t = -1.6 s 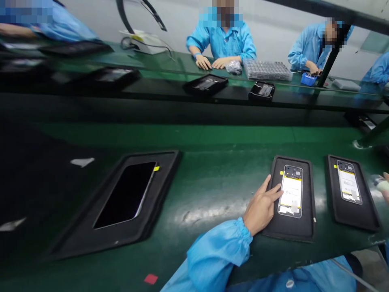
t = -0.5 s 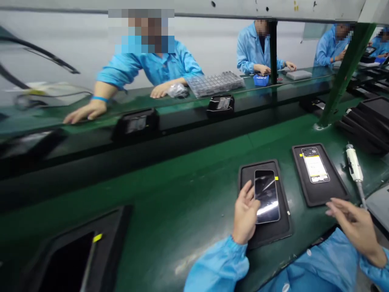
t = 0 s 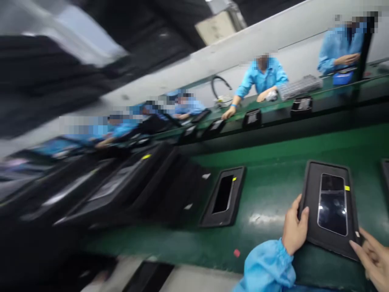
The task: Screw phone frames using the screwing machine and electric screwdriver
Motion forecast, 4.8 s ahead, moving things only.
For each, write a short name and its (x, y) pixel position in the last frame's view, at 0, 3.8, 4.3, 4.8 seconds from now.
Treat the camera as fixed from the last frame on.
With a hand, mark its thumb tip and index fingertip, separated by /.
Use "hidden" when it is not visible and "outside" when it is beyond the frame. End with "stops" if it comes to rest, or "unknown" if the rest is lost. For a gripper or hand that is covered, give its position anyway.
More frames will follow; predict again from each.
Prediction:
smartphone with yellow tab: hidden hidden outside (381, 194)

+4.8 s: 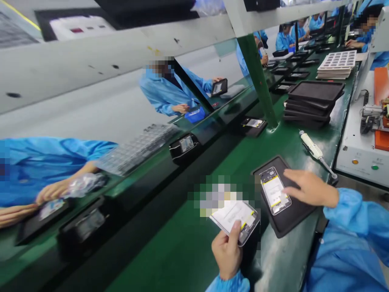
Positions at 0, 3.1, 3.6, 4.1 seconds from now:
left hand: (239, 221)/(239, 219) (257, 222)/(254, 213) (265, 224)/(265, 214) (295, 231)/(297, 225)

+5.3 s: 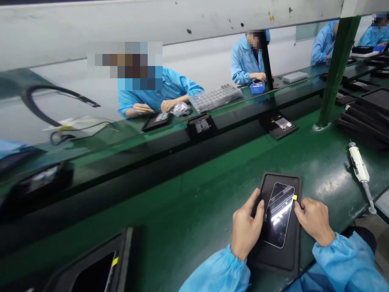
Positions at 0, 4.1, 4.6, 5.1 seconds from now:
right hand: (297, 201)/(302, 212) (364, 185)/(371, 189) unknown

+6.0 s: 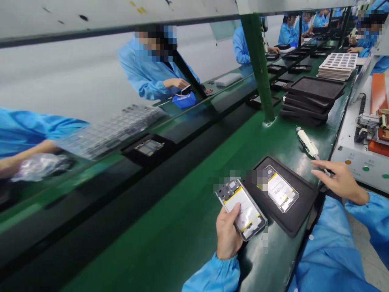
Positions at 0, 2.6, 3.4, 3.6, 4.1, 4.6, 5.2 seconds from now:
smartphone with yellow tab: (278, 189) (278, 189) (278, 189) (278, 189) (276, 182) (281, 178) (272, 190)
left hand: (242, 201)/(238, 196) (253, 184)/(247, 175) (252, 184)/(247, 174) (253, 185)/(247, 174) (252, 185)/(247, 175) (252, 185)/(247, 174) (258, 185)/(246, 174)

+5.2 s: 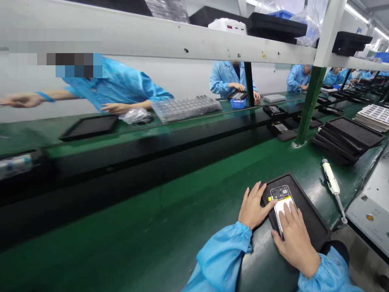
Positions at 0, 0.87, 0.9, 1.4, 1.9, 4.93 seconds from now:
smartphone with yellow tab: (284, 210) (283, 207) (283, 208) (282, 204) (294, 210) hidden
left hand: (273, 199)/(266, 184) (264, 194)/(262, 183) (264, 194)/(262, 183) (264, 193)/(265, 183) (268, 193)/(262, 183) (233, 178)/(230, 174)
right hand: (274, 230)/(277, 211) (282, 221)/(297, 214) (282, 222)/(296, 214) (290, 217)/(293, 223) (312, 218)/(318, 211) unknown

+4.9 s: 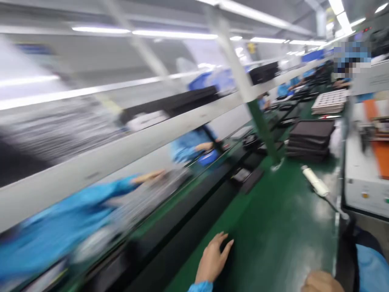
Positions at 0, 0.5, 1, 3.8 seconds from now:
smartphone with yellow tab: (377, 127) (377, 127) (377, 127) outside
smartphone with yellow tab: (242, 174) (263, 199) (287, 227) (264, 228)
black foam tray: (246, 178) (266, 205) (293, 239) (299, 237)

